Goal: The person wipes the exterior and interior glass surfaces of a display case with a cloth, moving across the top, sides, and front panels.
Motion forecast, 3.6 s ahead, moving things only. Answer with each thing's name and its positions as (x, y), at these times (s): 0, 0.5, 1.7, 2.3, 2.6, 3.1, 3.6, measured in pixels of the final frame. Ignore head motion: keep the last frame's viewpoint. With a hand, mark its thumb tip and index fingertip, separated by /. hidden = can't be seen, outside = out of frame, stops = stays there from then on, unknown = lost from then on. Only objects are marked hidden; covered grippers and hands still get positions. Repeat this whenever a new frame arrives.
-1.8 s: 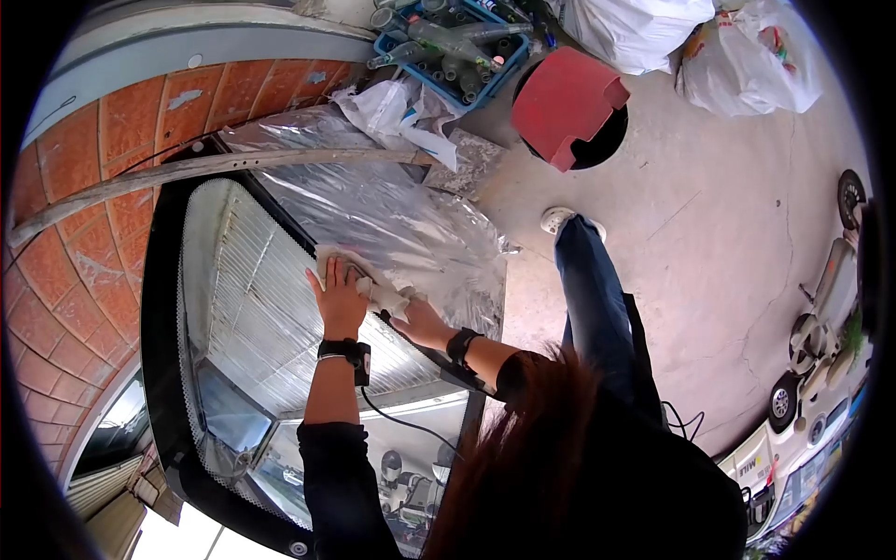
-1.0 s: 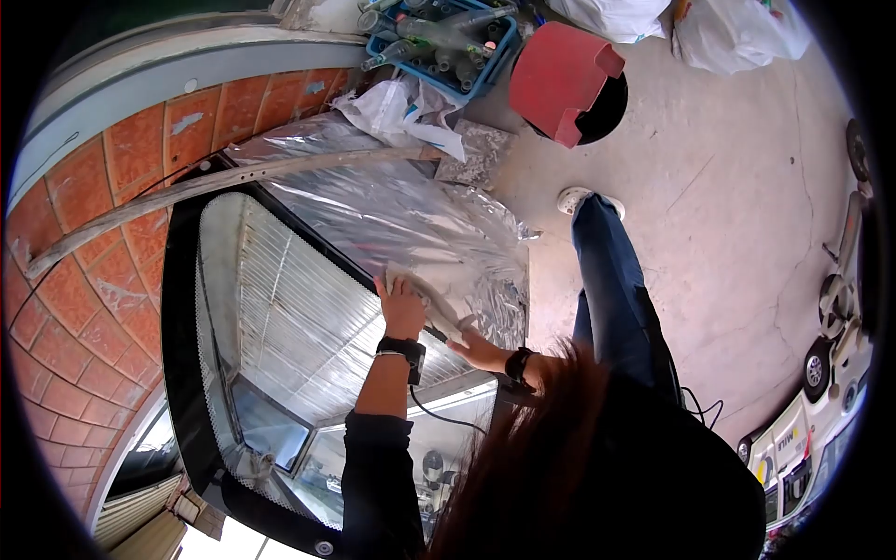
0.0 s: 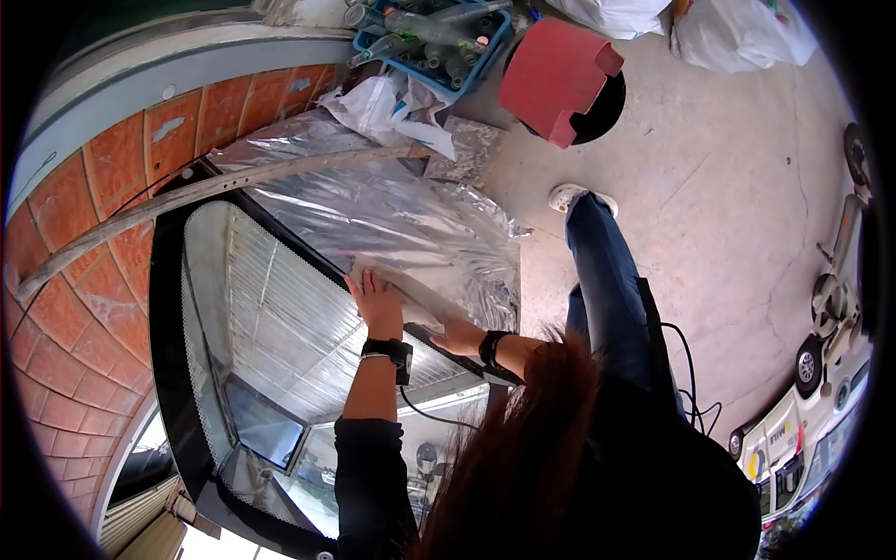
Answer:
beige cleaning cloth: (409, 293) (420, 296) (452, 303) (372, 248) (346, 227) (451, 299) (392, 297)
left hand: (386, 295)/(378, 282) (406, 305)/(400, 296) (450, 315)/(433, 299) (367, 273)/(356, 251) (333, 242)/(323, 228) (438, 299)/(430, 287) (383, 307)/(375, 296)
right hand: (431, 337)/(437, 315) (430, 328)/(438, 331) (449, 332)/(447, 320) (379, 289)/(377, 281) (364, 253)/(365, 252) (464, 327)/(464, 324) (419, 347)/(422, 333)

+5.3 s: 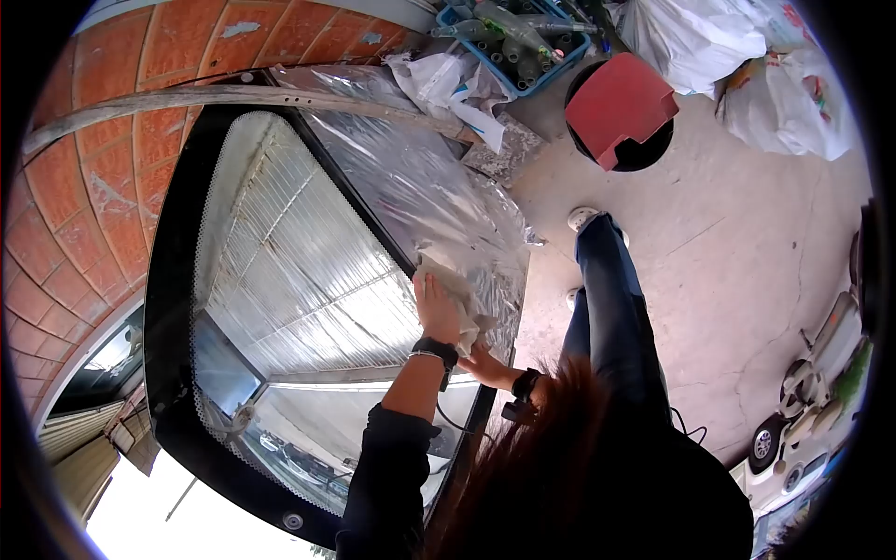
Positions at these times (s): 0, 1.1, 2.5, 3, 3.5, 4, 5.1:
beige cleaning cloth: (452, 295) (511, 389) (456, 527) (438, 534) (451, 501) (519, 399) (523, 401)
left hand: (443, 301)/(434, 284) (485, 395)/(496, 377) (456, 515)/(454, 513) (429, 529)/(424, 522) (437, 495)/(430, 492) (504, 391)/(502, 384) (513, 379)/(514, 369)
right hand: (450, 360)/(455, 334) (520, 401)/(512, 388) (457, 542)/(442, 536) (437, 555)/(415, 541) (452, 513)/(439, 500) (527, 409)/(521, 399) (518, 431)/(513, 414)

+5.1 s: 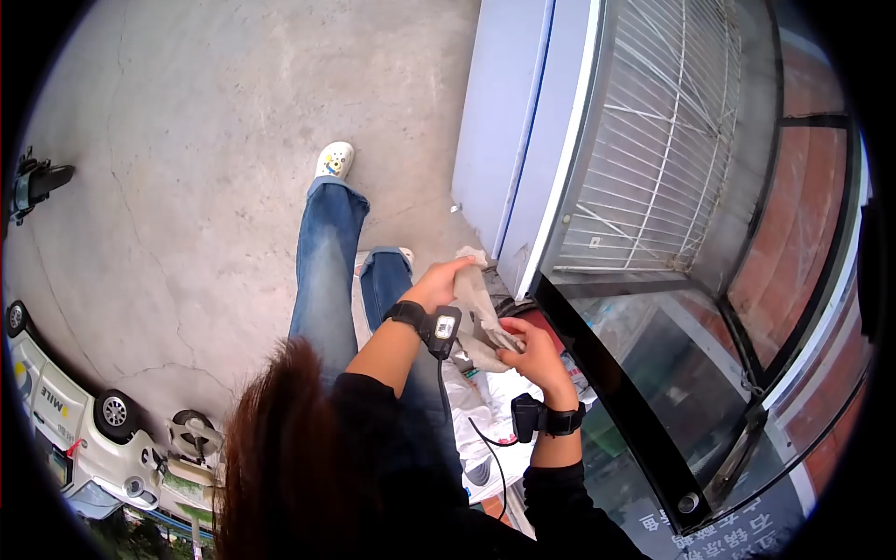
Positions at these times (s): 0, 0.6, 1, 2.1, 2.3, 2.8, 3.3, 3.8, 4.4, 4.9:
beige cleaning cloth: (480, 307) (496, 272) (510, 215) (522, 189) (517, 233) (528, 173) (524, 204) (528, 168) (541, 143) (531, 174)
left hand: (470, 258)/(478, 260) (460, 234)/(460, 235) (501, 201)/(505, 202) (538, 197)/(543, 200) (522, 248)/(528, 236) (523, 157)/(536, 165) (523, 174)/(531, 185) (534, 157)/(550, 169) (548, 111)/(547, 123) (518, 152)/(525, 162)
right hand: (504, 351)/(505, 325) (530, 309)/(550, 300) (521, 256)/(548, 235) (532, 256)/(547, 217) (514, 299)/(532, 263) (543, 241)/(555, 197) (523, 275)/(543, 233) (535, 237)/(553, 196) (534, 237)/(553, 194) (536, 222)/(556, 187)

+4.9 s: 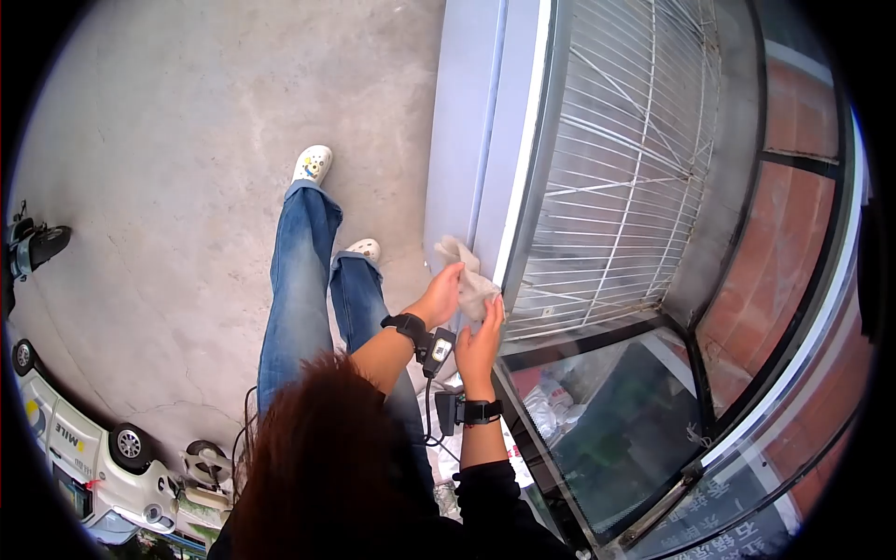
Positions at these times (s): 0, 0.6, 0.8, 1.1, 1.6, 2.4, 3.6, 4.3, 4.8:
beige cleaning cloth: (470, 280) (488, 135) (477, 182) (481, 210) (490, 116) (478, 226) (489, 132) (489, 153) (491, 113)
left hand: (458, 259)/(470, 260) (501, 131)/(515, 144) (489, 179)/(501, 196) (489, 204)/(502, 220) (496, 111)/(513, 131) (471, 205)/(479, 215) (497, 122)/(510, 147) (494, 151)/(505, 169) (501, 108)/(513, 125)
right hand: (472, 328)/(490, 296) (495, 221)/(507, 176) (483, 262)/(500, 217) (471, 274)/(497, 228) (491, 197)/(512, 143) (476, 300)/(490, 261) (496, 192)/(508, 151) (491, 227)/(502, 187) (498, 188)/(508, 144)

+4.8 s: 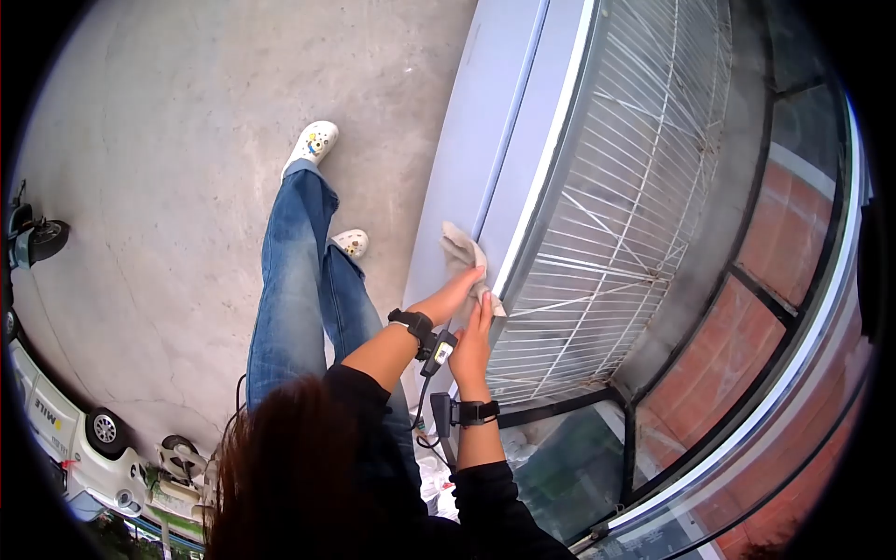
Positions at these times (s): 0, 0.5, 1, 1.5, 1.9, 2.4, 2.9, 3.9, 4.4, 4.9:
beige cleaning cloth: (472, 263) (500, 157) (482, 230) (514, 142) (492, 210) (502, 202) (499, 193) (516, 127) (530, 61) (513, 143)
left hand: (481, 264)/(490, 268) (513, 159)/(515, 174) (494, 232)/(500, 250) (518, 144)/(535, 160) (496, 212)/(509, 223) (511, 205)/(513, 218) (509, 191)/(517, 210) (533, 126)/(546, 148) (543, 58)/(556, 81) (518, 139)/(529, 158)
right hand: (466, 333)/(480, 298) (510, 206)/(524, 171) (472, 293)/(493, 257) (510, 207)/(528, 173) (489, 265)/(505, 232) (489, 261)/(509, 228) (492, 240)/(517, 205) (515, 186)/(537, 152) (533, 112)/(561, 73) (514, 192)/(540, 149)

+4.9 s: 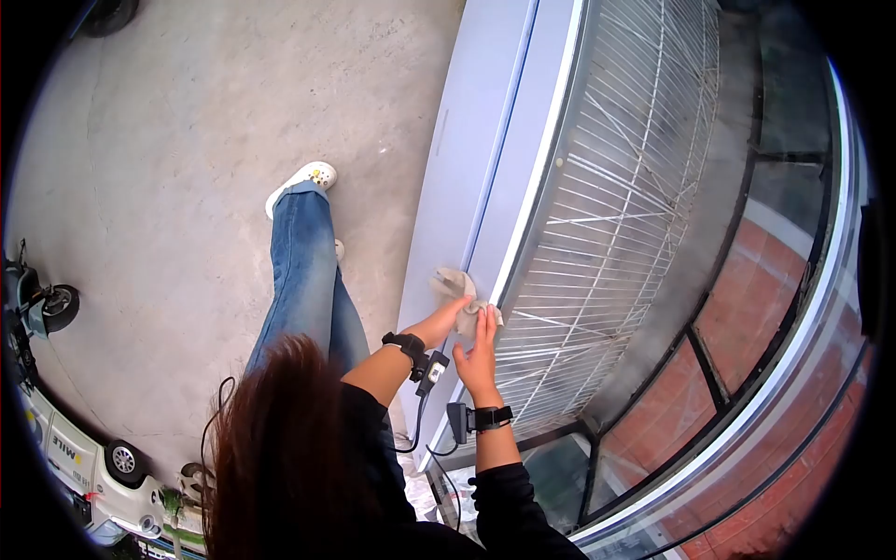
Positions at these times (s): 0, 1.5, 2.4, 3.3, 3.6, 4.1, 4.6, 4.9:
beige cleaning cloth: (465, 297) (482, 227) (502, 180) (511, 138) (492, 190) (522, 73) (510, 138) (528, 85)
left hand: (469, 295)/(481, 299) (494, 230)/(501, 240) (513, 174)/(506, 179) (517, 133)/(520, 151) (498, 180)/(506, 199) (533, 78)/(526, 92) (520, 133)/(530, 154) (529, 86)/(548, 105)
right hand: (463, 343)/(484, 309) (478, 294)/(502, 257) (491, 258)/(514, 220) (502, 205)/(531, 165) (487, 251)/(514, 211) (521, 118)/(549, 89) (509, 171)/(537, 138) (521, 135)/(549, 106)

